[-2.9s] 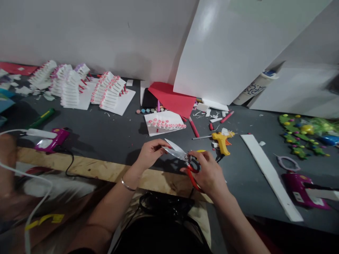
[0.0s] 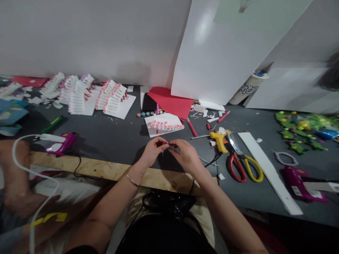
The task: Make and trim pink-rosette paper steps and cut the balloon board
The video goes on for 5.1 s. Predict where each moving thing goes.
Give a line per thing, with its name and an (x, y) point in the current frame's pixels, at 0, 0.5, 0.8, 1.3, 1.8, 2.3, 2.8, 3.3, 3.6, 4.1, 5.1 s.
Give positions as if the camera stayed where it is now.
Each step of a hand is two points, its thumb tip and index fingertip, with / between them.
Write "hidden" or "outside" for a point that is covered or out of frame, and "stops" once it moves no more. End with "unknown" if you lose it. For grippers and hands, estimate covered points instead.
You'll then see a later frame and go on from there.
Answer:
short red stick: (169, 145) (168, 142) (167, 142) (167, 141) (165, 134) stops
left hand: (170, 146)/(166, 144) (169, 145)/(166, 143) (168, 143)/(166, 142) (165, 142)/(165, 141) (154, 142)/(154, 134) stops
right hand: (171, 149)/(168, 147) (169, 145)/(168, 145) (168, 144)/(167, 145) (167, 143)/(166, 143) (165, 136)/(165, 136) (166, 134)/(166, 134) (166, 133)/(167, 134) (166, 133)/(166, 134) (166, 133)/(166, 135) (167, 134)/(166, 135) (165, 136)/(166, 135)

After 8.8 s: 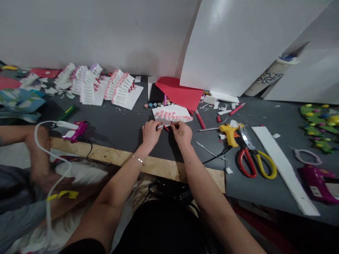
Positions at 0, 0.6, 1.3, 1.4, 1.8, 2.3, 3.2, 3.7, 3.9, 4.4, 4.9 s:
short red stick: (166, 129) (166, 129) (161, 125) (162, 124) (162, 124) (164, 123) stops
left hand: (161, 128)/(162, 126) (164, 130)/(165, 130) (160, 126)/(162, 126) (160, 126)/(162, 126) (163, 125)/(163, 125) stops

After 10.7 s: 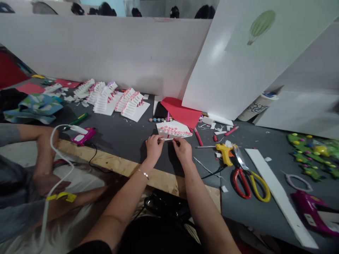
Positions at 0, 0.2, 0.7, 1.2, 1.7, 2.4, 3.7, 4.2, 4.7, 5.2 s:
red and yellow handled scissors: (245, 169) (245, 169) (246, 166) (217, 163) (193, 162) (189, 161) (239, 164) (250, 168) stops
short red stick: (174, 140) (170, 142) (174, 146) (175, 146) (174, 148) (172, 144) (178, 146) (180, 149) (180, 149) (176, 137)
left hand: (164, 140)/(165, 138) (167, 143)/(168, 140) (173, 145)/(174, 145) (175, 148)/(176, 147) (176, 148)/(173, 146) (178, 149)/(175, 148) (178, 147)/(176, 148) (179, 149)/(178, 148) (177, 150)/(180, 149) (166, 146)/(169, 141)
right hand: (174, 141)/(172, 142) (171, 145)/(168, 145) (220, 160)/(222, 155) unknown

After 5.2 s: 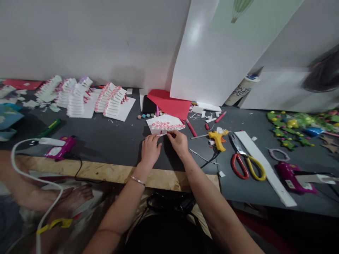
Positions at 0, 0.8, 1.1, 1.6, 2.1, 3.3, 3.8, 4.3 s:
white paper steps with pink rosettes: (165, 125) (165, 125) (165, 125) (165, 125) (165, 125) (166, 127) (164, 129) (165, 133)
left hand: (160, 144)/(162, 138) (160, 144)/(161, 138) (159, 145)/(161, 138) (160, 145)/(161, 138) (159, 145)/(161, 138) (151, 138)/(151, 132) (154, 135)/(152, 134) (148, 133)/(146, 134)
right hand: (168, 134)/(167, 134) (169, 133)/(168, 134) (168, 134)/(167, 134) (168, 134)/(168, 135) (168, 134)/(168, 135) (183, 134)/(181, 125) (185, 133)/(183, 125) (187, 125)/(185, 125)

